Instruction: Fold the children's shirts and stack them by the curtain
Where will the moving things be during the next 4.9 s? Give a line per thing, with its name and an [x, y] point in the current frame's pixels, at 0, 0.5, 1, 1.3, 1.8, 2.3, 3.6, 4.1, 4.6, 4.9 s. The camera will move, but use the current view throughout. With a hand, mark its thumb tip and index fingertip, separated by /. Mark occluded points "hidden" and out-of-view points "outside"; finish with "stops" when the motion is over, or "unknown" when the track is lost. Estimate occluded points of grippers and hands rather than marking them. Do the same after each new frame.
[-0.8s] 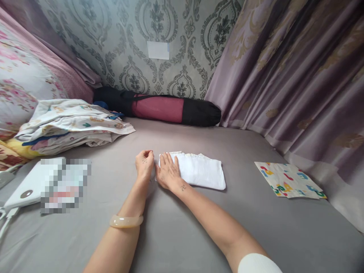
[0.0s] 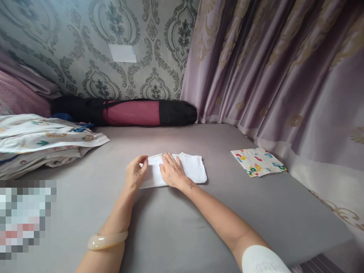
plain white child's shirt: [171, 170] [171, 170] [171, 170] [171, 171] [173, 170] [172, 144] [170, 170] stops
left hand: [147, 160]/[149, 158] [159, 168]/[157, 160] [155, 163]/[154, 158] [151, 161]/[153, 158] [152, 160]/[151, 159] [142, 145]/[146, 143] [169, 167]/[168, 158] stops
right hand: [161, 165]/[162, 156] [184, 164]/[187, 156] [189, 160]/[191, 155] [194, 159]/[191, 158] [197, 158]/[191, 157] [202, 146]/[196, 145] [173, 168]/[171, 157] stops

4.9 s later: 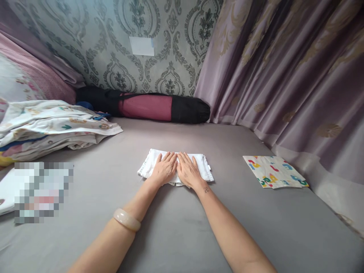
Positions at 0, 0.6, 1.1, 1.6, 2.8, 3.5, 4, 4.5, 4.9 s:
left hand: [176, 163]/[178, 156] [176, 163]/[175, 155] [173, 160]/[172, 153] [169, 160]/[167, 154] [160, 160]/[158, 153] [154, 160]/[152, 153] [150, 158]/[150, 154] [150, 158]/[150, 155] [148, 158]/[149, 157]
right hand: [179, 164]/[178, 154] [179, 164]/[180, 155] [183, 162]/[183, 153] [185, 163]/[186, 155] [193, 164]/[194, 156] [199, 166]/[201, 157] [192, 164]/[194, 155] [191, 164]/[193, 156] [180, 163]/[182, 154]

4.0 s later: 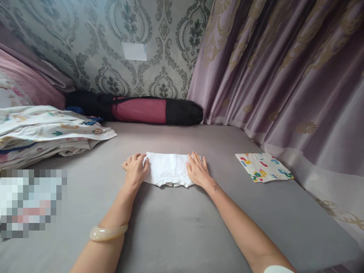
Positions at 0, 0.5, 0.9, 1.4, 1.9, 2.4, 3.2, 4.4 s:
left hand: [147, 160]/[147, 156] [147, 161]/[147, 157] [145, 161]/[146, 160] [144, 161]/[145, 159] [149, 159]/[149, 161] [147, 161]/[147, 162] [136, 156]/[138, 157] [131, 153]/[133, 154]
right hand: [188, 163]/[190, 155] [188, 164]/[189, 157] [177, 164]/[178, 155] [174, 165]/[176, 156] [167, 163]/[170, 154] [164, 164]/[167, 155] [153, 165]/[157, 155] [138, 164]/[145, 154]

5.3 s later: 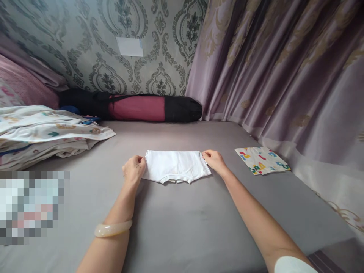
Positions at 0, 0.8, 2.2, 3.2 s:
plain white child's shirt: [174, 166] [175, 167] [267, 156] [260, 158]
left hand: [144, 158]/[144, 161] [155, 160]/[149, 165] [243, 153]/[241, 155] [237, 166]/[234, 164]
right hand: [204, 154]/[200, 154] [196, 162]/[198, 165] unknown

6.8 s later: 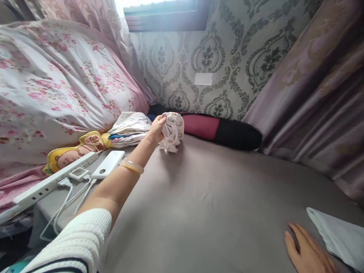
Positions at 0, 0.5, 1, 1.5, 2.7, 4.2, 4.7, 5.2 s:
lion-print long-sleeved child's shirt: [172, 131] [206, 157] [232, 188] [230, 188] [247, 195] [241, 145] [247, 181] [254, 169]
left hand: [169, 114]/[165, 117] [212, 141]/[207, 143] [251, 175]/[244, 175] [236, 178]/[232, 179] [213, 145]/[206, 141] [213, 112]/[211, 113] [230, 128]/[221, 127] [235, 129]/[225, 128]
right hand: [287, 237]/[285, 222] [267, 205]/[260, 199] [258, 181]/[256, 173] [254, 179]/[253, 178] [344, 187]/[315, 176] [300, 130]/[297, 134] [314, 155]/[299, 157] [322, 157]/[298, 155]

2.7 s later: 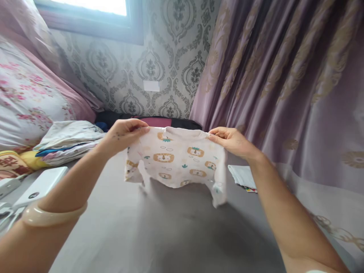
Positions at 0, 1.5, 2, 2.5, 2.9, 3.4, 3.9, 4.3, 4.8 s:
lion-print long-sleeved child's shirt: [176, 157] [178, 131] [178, 150] [181, 142] [180, 145] [178, 139] [178, 144] [175, 153] [164, 187]
left hand: [151, 131]/[148, 131] [155, 111]/[154, 112] [163, 120]/[159, 120] [165, 119]/[162, 120] [166, 116]/[166, 116] [161, 111]/[161, 113] [155, 111]/[156, 113] [143, 118]/[147, 117] [119, 124]/[124, 122]
right hand: [209, 137]/[206, 138] [204, 117]/[204, 120] [201, 126]/[200, 130] [202, 126]/[200, 129] [204, 129]/[200, 131] [202, 119]/[203, 121] [205, 121]/[204, 119] [209, 130]/[207, 124] [212, 141]/[206, 134]

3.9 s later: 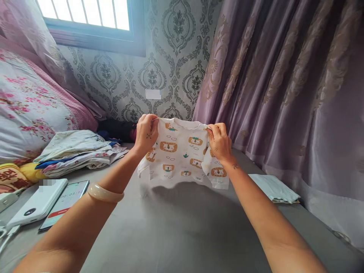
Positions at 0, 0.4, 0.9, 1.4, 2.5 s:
lion-print long-sleeved child's shirt: [181, 154] [178, 165] [168, 207] [175, 198] [173, 184]
left hand: [157, 121]/[158, 122] [145, 129]/[149, 127] [119, 140]/[125, 135] [154, 156]/[155, 158] [158, 153]/[159, 154]
right hand: [208, 130]/[207, 127] [213, 140]/[210, 133] [219, 154]/[211, 146] [196, 160]/[195, 160] [188, 157]/[187, 158]

